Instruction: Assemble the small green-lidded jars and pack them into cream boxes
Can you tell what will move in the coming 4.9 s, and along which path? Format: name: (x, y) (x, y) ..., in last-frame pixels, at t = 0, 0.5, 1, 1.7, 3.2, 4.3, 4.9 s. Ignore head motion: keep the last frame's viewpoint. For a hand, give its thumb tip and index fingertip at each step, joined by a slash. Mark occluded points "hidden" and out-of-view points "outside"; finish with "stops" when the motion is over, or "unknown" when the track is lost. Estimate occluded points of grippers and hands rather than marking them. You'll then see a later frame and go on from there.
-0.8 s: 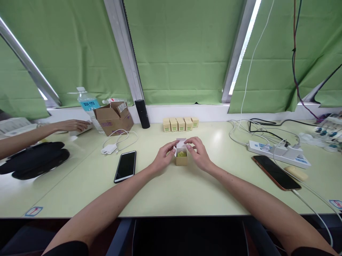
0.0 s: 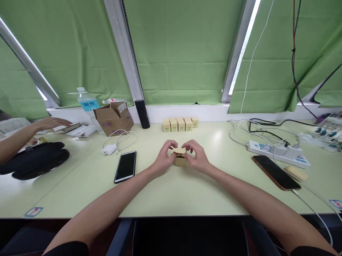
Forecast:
small cream box: (181, 159) (181, 160) (181, 159) (183, 154) (196, 126) stops
left hand: (176, 153)/(177, 149) (177, 153)/(177, 153) (176, 155)/(176, 156) (172, 151)/(176, 144) (173, 154)/(179, 151) (139, 146)/(139, 139) (137, 160)/(133, 157)
right hand: (185, 154)/(182, 150) (186, 154)/(184, 156) (186, 157)/(184, 160) (191, 153)/(187, 149) (200, 130)/(199, 124) (200, 148)/(193, 142) (199, 163)/(193, 155)

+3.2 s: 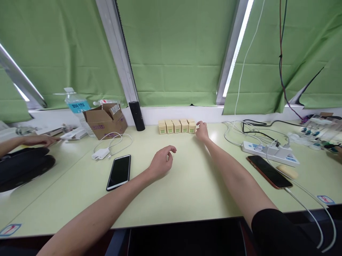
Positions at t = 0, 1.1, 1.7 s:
left hand: (170, 157)/(176, 154) (134, 149)/(134, 142) (132, 165)/(127, 162)
right hand: (196, 132)/(195, 126) (196, 150)/(189, 144) (196, 165)/(190, 157)

